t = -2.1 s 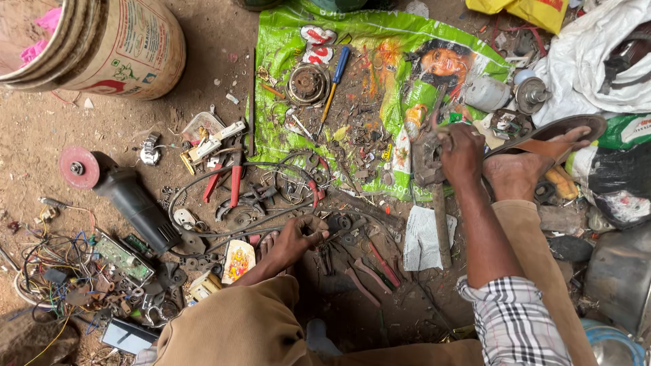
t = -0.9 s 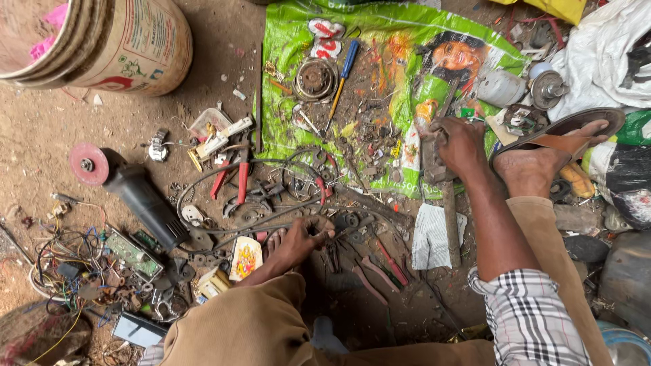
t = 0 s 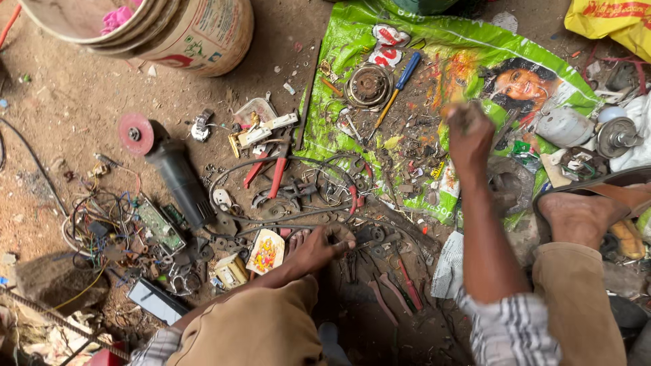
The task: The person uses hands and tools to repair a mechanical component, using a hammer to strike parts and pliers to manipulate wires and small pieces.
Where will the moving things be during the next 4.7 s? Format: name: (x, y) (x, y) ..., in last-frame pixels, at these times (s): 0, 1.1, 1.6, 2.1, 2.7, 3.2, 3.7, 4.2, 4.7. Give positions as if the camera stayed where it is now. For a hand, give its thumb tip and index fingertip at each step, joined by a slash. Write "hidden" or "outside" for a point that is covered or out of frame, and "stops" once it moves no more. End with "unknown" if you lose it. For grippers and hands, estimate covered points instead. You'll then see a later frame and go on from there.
thin silver metal pin: hidden hidden (352, 222) (332, 205) (322, 230) hidden hidden hidden (88, 8)
left hand: (355, 244)/(353, 241) (343, 220)/(345, 232) (349, 219)/(349, 215) (323, 197)/(322, 201) (326, 200)/(331, 204) (331, 205)/(336, 208) (343, 194)/(341, 193) (292, 158)/(293, 156) outside
right hand: (454, 107)/(449, 111) (366, 129)/(370, 123) (360, 226)/(360, 216) (370, 142)/(370, 137) (366, 113)/(364, 105) (357, 128)/(362, 115) (352, 195)/(353, 175) (344, 193)/(349, 175) (370, 197)/(375, 179)

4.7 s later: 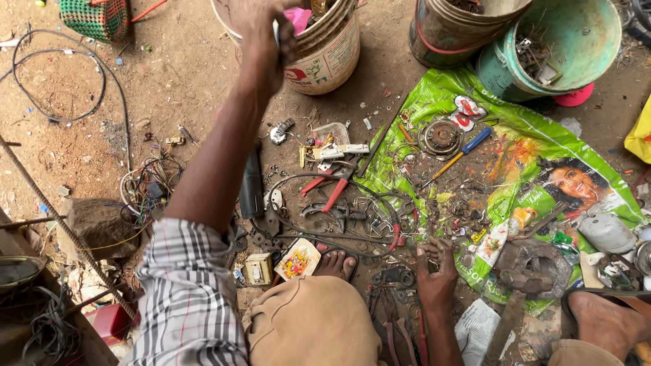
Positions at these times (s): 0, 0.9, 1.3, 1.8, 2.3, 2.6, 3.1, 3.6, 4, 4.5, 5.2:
thin silver metal pin: (277, 33) (309, 254) (293, 275) (279, 294) (302, 259) hidden hidden hidden (302, 198) (312, 197) hidden
left hand: (278, 8)/(289, 20) (315, 232)/(340, 217) (287, 278)/(294, 279) (273, 275)/(277, 279) (294, 251)/(293, 255) (373, 253)/(368, 255) (395, 271)/(391, 274) (315, 219)/(323, 220) (295, 192)/(307, 190) (301, 198)/(304, 189) (324, 207)/(317, 195)
right hand: (421, 252)/(431, 238) (414, 270)/(423, 255) (380, 279)/(385, 264) (381, 285)/(384, 272) (389, 281)/(391, 268) (390, 277)/(392, 266) (381, 272)/(383, 262) (387, 272)/(389, 264) (399, 281)/(400, 273) (411, 293)/(410, 286) (454, 278)/(452, 274)

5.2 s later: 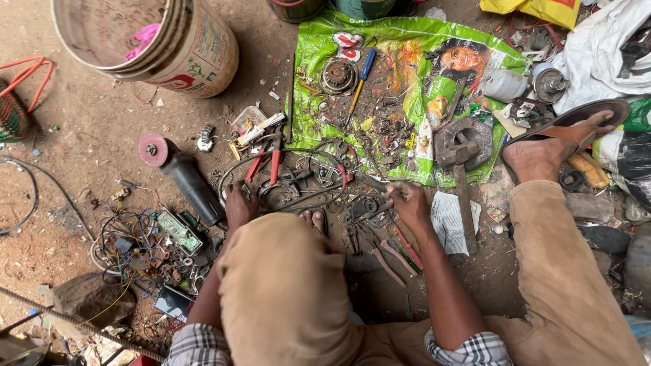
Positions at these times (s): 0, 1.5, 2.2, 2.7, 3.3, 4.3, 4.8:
blue-handled screwdriver with yellow shaft: (360, 84) (360, 84) (360, 84) (360, 84) (360, 84) (360, 84) (393, 65)
left hand: (254, 189)/(243, 182) (353, 157)/(354, 155) (338, 167)/(338, 162) (318, 168)/(316, 170) (321, 177)/(320, 174) (325, 194)/(333, 198) (329, 205)/(338, 205)
right hand: (389, 192)/(388, 189) (360, 168)/(363, 156) (365, 163)/(359, 152) (362, 163)/(363, 131) (358, 152)/(358, 143) (368, 107)/(358, 102) (391, 84)/(376, 77)

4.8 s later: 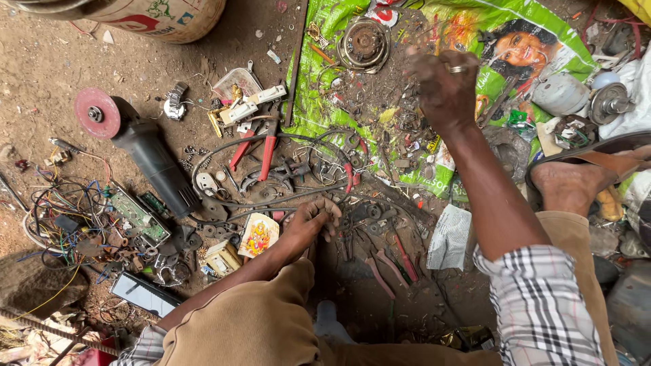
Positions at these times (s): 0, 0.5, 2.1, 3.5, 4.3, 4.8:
blue-handled screwdriver with yellow shaft: (437, 49) (384, 268) (353, 271) stops
left hand: (328, 215)/(338, 217) (345, 261)/(348, 231) (342, 260)/(341, 234) unknown
right hand: (425, 70)/(408, 60) (377, 232)/(379, 229) (398, 101)/(401, 94) (428, 109)/(432, 101) (378, 203)/(386, 192) (372, 205)/(376, 196)

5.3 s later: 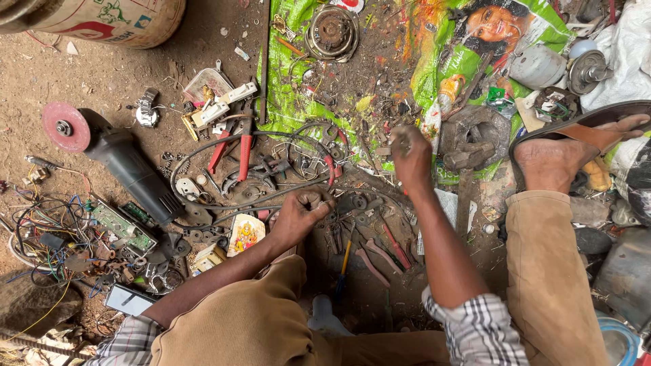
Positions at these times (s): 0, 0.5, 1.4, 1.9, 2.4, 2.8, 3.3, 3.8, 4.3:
pliers with faded pink handles: (370, 256) (370, 256) (370, 256) (370, 256) (370, 256) (370, 256) (370, 256) (359, 251) (374, 228)
small brass-coloured metal part: hidden (404, 105) (364, 189) (363, 180) (407, 171) (393, 186) (432, 222) hidden hidden
left hand: (330, 206)/(311, 215) (326, 201)/(322, 196) (345, 201)/(352, 196) (351, 195)/(348, 180) (373, 146)/(371, 118) (377, 191)/(382, 184) (361, 201)/(361, 187) (323, 221)/(321, 216) (371, 263)/(379, 243)
right hand: (392, 139)/(391, 133) (400, 111)/(400, 104) (370, 195)/(375, 175) (374, 184)/(378, 177) (401, 172)/(405, 162) (404, 185)/(402, 176) (431, 221)/(429, 218) (358, 247)/(369, 239) (383, 254)/(377, 251)

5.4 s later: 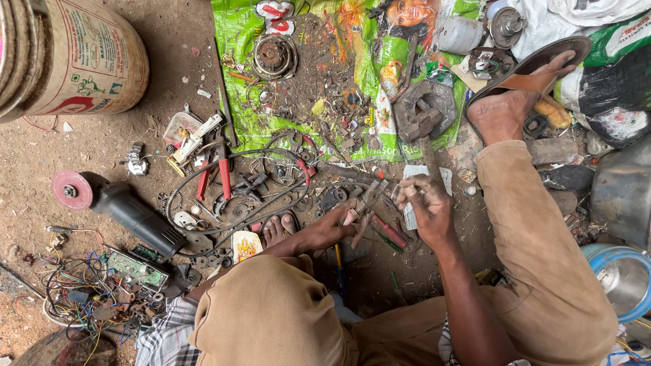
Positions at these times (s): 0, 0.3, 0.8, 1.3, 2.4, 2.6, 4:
pliers with faded pink handles: (361, 209) (362, 207) (366, 198) (375, 149) (388, 140) stops
hammer with wooden handle: (428, 155) (428, 155) (428, 155) (428, 150) (498, 106) (472, 132) (460, 116)
small brass-coloured metal part: (397, 190) (388, 185) (388, 178) (385, 110) (397, 100) stops
left hand: (355, 231)/(361, 219) (356, 229)/(356, 200) (358, 218)/(358, 204) (386, 155)/(384, 158) (396, 143)/(395, 149) (397, 142)/(394, 150) (390, 147)/(385, 157)
right hand: (408, 191)/(404, 184) (399, 195)/(398, 188) (397, 190)/(398, 178) (422, 172)/(442, 160) (487, 159)/(478, 156) (460, 160)/(462, 155) (462, 160)/(463, 159)

